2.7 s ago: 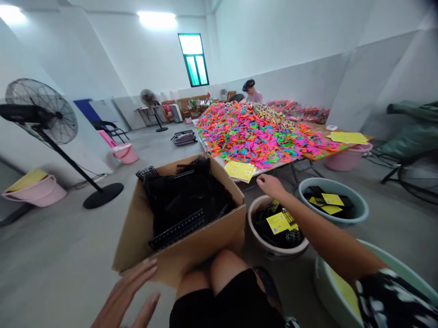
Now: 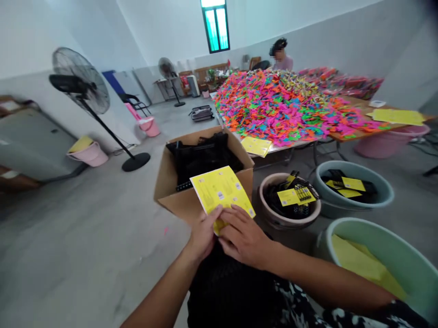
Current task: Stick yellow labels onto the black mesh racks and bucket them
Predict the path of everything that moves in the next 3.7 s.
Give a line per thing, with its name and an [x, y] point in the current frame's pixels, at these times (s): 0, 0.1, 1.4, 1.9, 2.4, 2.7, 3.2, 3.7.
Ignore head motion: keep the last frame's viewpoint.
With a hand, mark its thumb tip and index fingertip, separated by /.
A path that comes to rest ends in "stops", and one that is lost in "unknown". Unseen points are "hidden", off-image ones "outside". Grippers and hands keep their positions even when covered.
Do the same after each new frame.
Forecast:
yellow label backing sheet: [222, 194] [221, 210] [221, 237] [220, 237] [223, 241] stops
left hand: [221, 206]/[224, 197] [212, 213]/[215, 206] [213, 225]/[215, 223] [219, 232]/[218, 226] [222, 234]/[221, 232] [221, 232]/[220, 230] [223, 234]/[220, 238] [224, 233]/[219, 238]
right hand: [224, 238]/[219, 234] [222, 242]/[220, 225] [221, 224]/[220, 219] [219, 220]/[217, 221] [220, 216]/[220, 224] [218, 225]/[215, 224] [217, 222]/[219, 224] [219, 222]/[218, 225]

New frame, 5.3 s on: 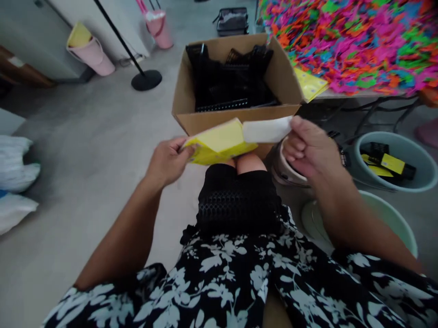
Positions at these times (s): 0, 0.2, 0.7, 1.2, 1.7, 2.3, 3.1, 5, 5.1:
yellow label backing sheet: [218, 144] [160, 160] [178, 279] [192, 280] [195, 264] [195, 264] [195, 264] hidden [218, 201]
yellow barcode label: [267, 130] [270, 166] [237, 234] [237, 230] [240, 218] [244, 219] [240, 220] hidden hidden
black mesh rack: [238, 202] [238, 202] [238, 202] [239, 215] [243, 210] [243, 212] [239, 215] [417, 157] [385, 168]
left hand: [198, 147]/[197, 148] [129, 152]/[135, 145] [211, 228]/[211, 227] [224, 222]/[212, 225] [224, 219]/[216, 208] [225, 221]/[217, 208] [228, 225]/[216, 211] unknown
right hand: [291, 118]/[297, 137] [293, 171]/[291, 177] [252, 255]/[249, 249] [249, 251]/[246, 245] [256, 237]/[251, 233] [261, 233]/[257, 233] [257, 239]/[251, 236] [412, 129]/[411, 138] [359, 145]/[354, 147]

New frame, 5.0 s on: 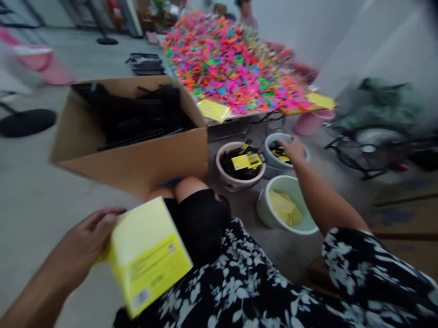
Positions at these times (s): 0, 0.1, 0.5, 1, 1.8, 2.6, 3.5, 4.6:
yellow label backing sheet: hidden [149, 252] [128, 257] [122, 252] [131, 269] hidden outside outside
yellow barcode label: hidden hidden hidden hidden hidden [160, 223] [135, 278] [136, 272]
black mesh rack: [281, 150] [265, 163] [265, 163] [265, 163] [265, 163] [265, 163] hidden hidden
black mesh rack: hidden hidden hidden [137, 304] [137, 304] [137, 304] [138, 271] [140, 261]
right hand: [275, 134]/[279, 139] [253, 150]/[254, 152] [158, 259]/[157, 221] [145, 240]/[138, 235] [147, 244]/[152, 244] [195, 208]/[192, 209] [175, 275]/[165, 273] [178, 271]/[170, 270]

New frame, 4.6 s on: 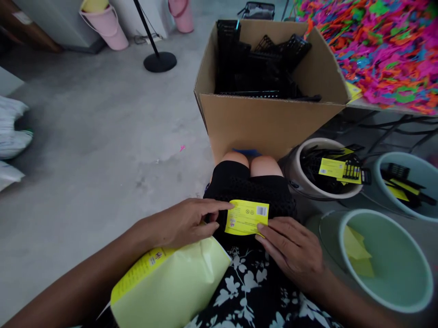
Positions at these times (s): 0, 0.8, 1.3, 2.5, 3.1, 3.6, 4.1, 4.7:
yellow label backing sheet: [171, 284] [173, 282] [178, 286] hidden [254, 177] [256, 160] [249, 197] [266, 187]
yellow barcode label: [247, 218] [247, 217] [248, 217] [412, 174] [399, 183] stops
black mesh rack: [250, 210] [250, 210] [252, 210] [420, 171] [408, 178] stops
left hand: [217, 225]/[237, 206] [219, 224]/[238, 204] [226, 229]/[235, 206] unknown
right hand: [261, 237]/[259, 232] [261, 236]/[256, 227] [255, 242]/[256, 218] outside [273, 190]/[256, 174] [291, 141]/[282, 152] [259, 176]/[261, 179] [268, 162]/[266, 152]

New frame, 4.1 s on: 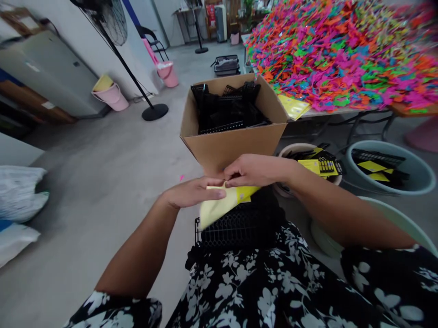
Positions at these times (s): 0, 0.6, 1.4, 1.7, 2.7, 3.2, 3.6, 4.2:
yellow label backing sheet: [224, 202] [235, 193] [242, 195] [241, 195] hidden [215, 302] [222, 294] [223, 287]
yellow barcode label: hidden hidden hidden hidden [237, 210] [238, 242] [239, 238] [240, 235]
black mesh rack: hidden hidden hidden hidden [224, 216] [224, 216] [235, 230] [239, 228]
left hand: [222, 191]/[232, 189] [226, 183]/[233, 176] [232, 191]/[237, 176] [229, 191]/[234, 176] unknown
right hand: [227, 187]/[232, 188] [233, 176]/[232, 169] [242, 171]/[235, 170] [244, 167]/[240, 172] [255, 216]/[251, 213] [253, 255]/[249, 251] [253, 249]/[249, 244] [255, 246]/[249, 240]

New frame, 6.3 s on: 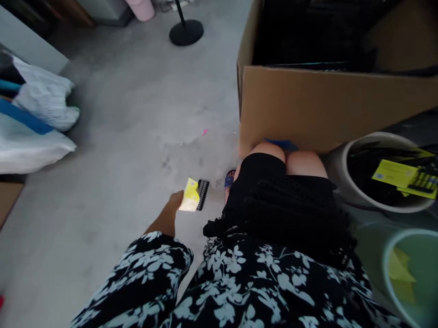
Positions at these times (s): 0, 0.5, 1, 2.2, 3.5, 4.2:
yellow label backing sheet: hidden [206, 213] [177, 199] [358, 157] [358, 187] [357, 202]
black mesh rack: [202, 194] [197, 189] [154, 148] [337, 292] hidden hidden

